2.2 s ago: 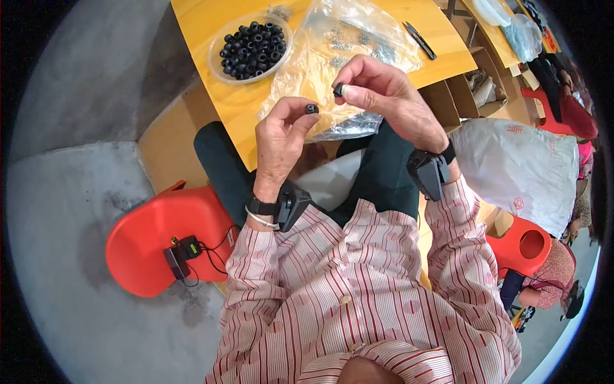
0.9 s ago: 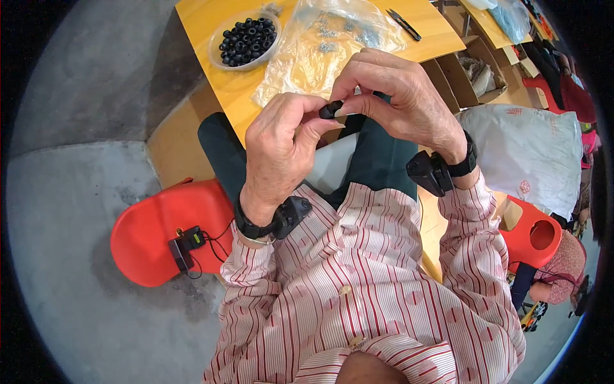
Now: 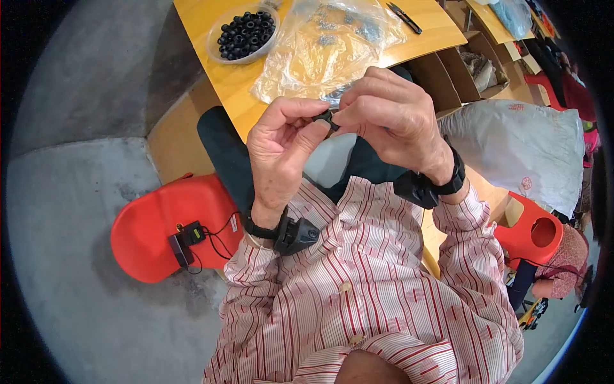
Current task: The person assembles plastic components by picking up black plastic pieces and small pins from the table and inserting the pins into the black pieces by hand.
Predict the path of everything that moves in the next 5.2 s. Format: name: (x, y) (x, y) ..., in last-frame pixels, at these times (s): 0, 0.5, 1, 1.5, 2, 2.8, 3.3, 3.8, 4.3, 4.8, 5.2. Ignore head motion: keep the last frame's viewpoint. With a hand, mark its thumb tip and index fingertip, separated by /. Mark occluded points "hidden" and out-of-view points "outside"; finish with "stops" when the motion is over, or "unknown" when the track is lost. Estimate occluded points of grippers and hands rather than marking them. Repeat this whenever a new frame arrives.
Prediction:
black plastic roller with a center hole: (322, 118) (321, 120) (323, 128) (332, 135) (340, 142) (347, 153) (346, 144) (346, 140) (346, 142) (348, 166) (346, 169)
small black plastic bracket: (334, 125) (331, 129) (333, 137) (342, 141) (350, 145) (355, 157) (352, 141) (354, 135) (354, 136) (356, 167) (356, 172)
left hand: (326, 126)/(320, 107) (323, 127)/(322, 106) (325, 137)/(320, 116) (331, 140)/(330, 123) (337, 142)/(338, 132) (354, 160)/(348, 140) (345, 145)/(343, 132) (337, 135)/(341, 130) (348, 147)/(346, 133) (341, 167)/(355, 150) (346, 171)/(352, 154)
right hand: (355, 122)/(347, 119) (339, 143)/(341, 125) (349, 139)/(343, 128) (349, 144)/(351, 135) (352, 148)/(361, 139) (352, 163)/(344, 147) (356, 135)/(340, 150) (358, 121)/(340, 144) (359, 124)/(345, 145) (349, 179)/(351, 166) (355, 181)/(361, 149)

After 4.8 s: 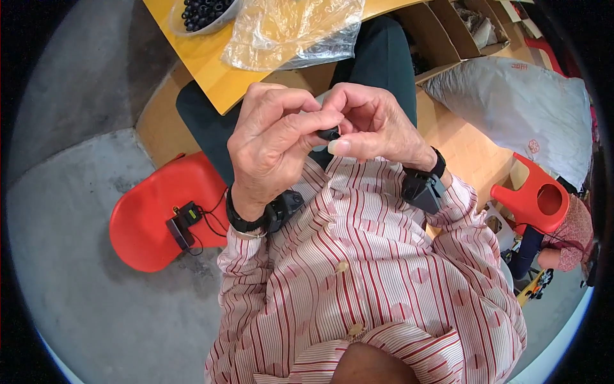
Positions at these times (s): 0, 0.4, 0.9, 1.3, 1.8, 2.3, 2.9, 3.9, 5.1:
black plastic roller with a center hole: (327, 133) (325, 137) (327, 132) (327, 131) (328, 129) (332, 128) (330, 119) (327, 121) (326, 109)
small black plastic bracket: (336, 133) (336, 140) (340, 136) (340, 134) (341, 133) (344, 128) (341, 119) hidden hidden
left hand: (320, 135)/(332, 113) (325, 139)/(329, 119) (326, 136)/(327, 117) (323, 134)/(326, 116) (320, 130)/(326, 113) (324, 129)/(331, 111) (327, 120)/(328, 103) (328, 121)/(330, 104) (328, 116)/(330, 99)
right hand: (328, 149)/(330, 132) (335, 150)/(340, 111) (339, 144)/(346, 129) (341, 135)/(344, 129) (342, 132)/(343, 127) (343, 125)/(344, 120) (341, 118)/(340, 110) (340, 116)/(327, 120) (342, 98)/(324, 118)

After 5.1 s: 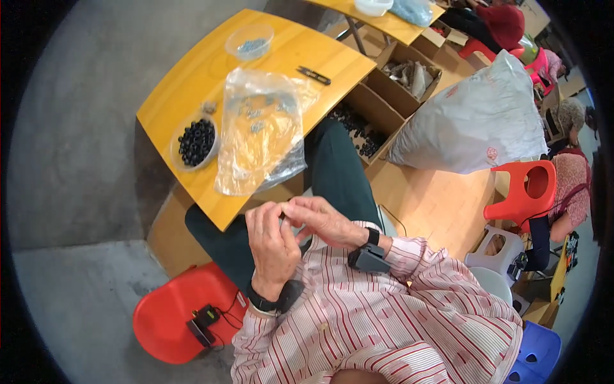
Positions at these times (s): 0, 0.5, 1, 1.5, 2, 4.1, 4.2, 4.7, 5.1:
black plastic roller with a center hole: (282, 216) (280, 215) (279, 197) (292, 200) (289, 205) (296, 194) (297, 195) (298, 198) (300, 203)
left hand: (285, 221)/(282, 208) (286, 218)/(283, 206) (282, 207)/(265, 176) (269, 199)/(274, 185) (276, 204)/(282, 190) (289, 193)/(293, 189) (290, 196)/(293, 190) (294, 201)/(293, 192) (295, 203)/(296, 196)
right hand: (288, 206)/(284, 222) (289, 206)/(280, 220) (283, 198)/(283, 196) (296, 215)/(290, 193) (291, 224)/(285, 200) (300, 205)/(304, 195) (302, 205)/(303, 196) (301, 207)/(302, 196) (302, 210)/(305, 195)

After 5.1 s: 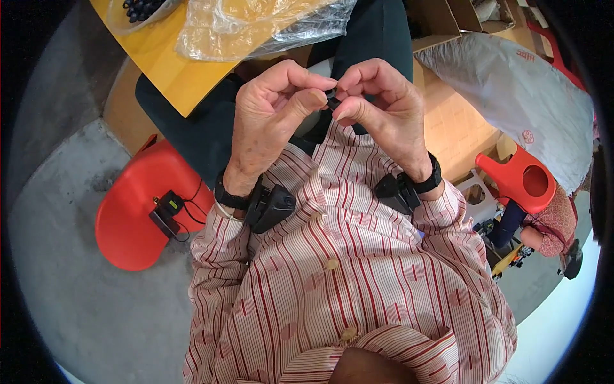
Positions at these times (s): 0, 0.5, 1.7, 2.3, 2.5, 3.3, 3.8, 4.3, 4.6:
black plastic roller with a center hole: (331, 97) (329, 98) (323, 93) (327, 95) (327, 96) (329, 95) (330, 102) (324, 106) (316, 103)
left hand: (324, 94)/(326, 82) (322, 96)/(328, 87) (315, 89)/(321, 83) (320, 88)/(323, 89) (320, 91)/(321, 90) (322, 87)/(320, 94) (321, 102)/(320, 100) (320, 107)/(320, 95) (313, 106)/(315, 96)
right hand: (333, 110)/(340, 84) (331, 115)/(327, 87) (323, 116)/(334, 89) (334, 115)/(342, 100) (332, 118)/(341, 102) (328, 112)/(339, 98) (335, 104)/(337, 98) (333, 106)/(336, 101) (320, 102)/(325, 101)

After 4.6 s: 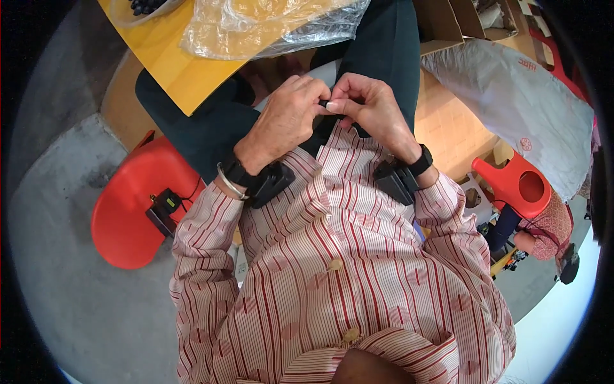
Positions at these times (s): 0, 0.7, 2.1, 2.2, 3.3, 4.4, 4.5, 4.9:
black plastic roller with a center hole: (324, 104) hidden (327, 91) (328, 90) hidden hidden hidden hidden
left hand: (321, 106)/(324, 97) (322, 91)/(327, 84) (329, 95)/(334, 90) (330, 95)/(334, 91) (326, 101)/(328, 88) (324, 103)/(329, 71) (324, 104)/(329, 71) (325, 95)/(327, 78)
right hand: (328, 103)/(333, 102) (329, 89)/(342, 89) (334, 97)/(346, 88) (334, 96)/(346, 86) (317, 50)/(320, 47) (318, 57)/(318, 52) (314, 59)/(315, 54) (318, 51)/(320, 49)

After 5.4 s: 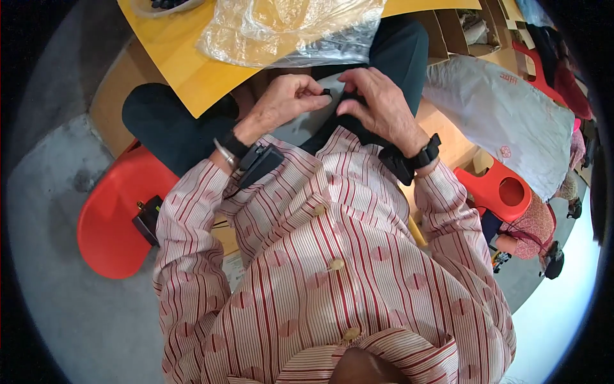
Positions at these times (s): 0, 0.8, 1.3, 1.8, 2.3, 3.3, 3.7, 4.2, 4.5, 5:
black plastic roller with a center hole: (326, 93) (329, 116) (329, 129) (333, 137) (336, 137) (327, 135) (327, 134) hidden hidden hidden
left hand: (326, 103)/(319, 98) (320, 121)/(323, 120) (322, 132)/(326, 128) (322, 129)/(333, 142) (319, 135)/(333, 128) (308, 125)/(332, 114) (311, 122)/(331, 121) (307, 113)/(315, 118) (278, 95)/(287, 96) (163, 7)/(163, 9)
right hand: (336, 107)/(346, 81) (317, 130)/(336, 111) (339, 128)/(332, 113) (338, 130)/(333, 121) (330, 167)/(340, 114) (322, 151)/(326, 117) (324, 146)/(329, 114) (404, 67)/(411, 46) (448, 44)/(453, 32) (350, 72)/(347, 63)

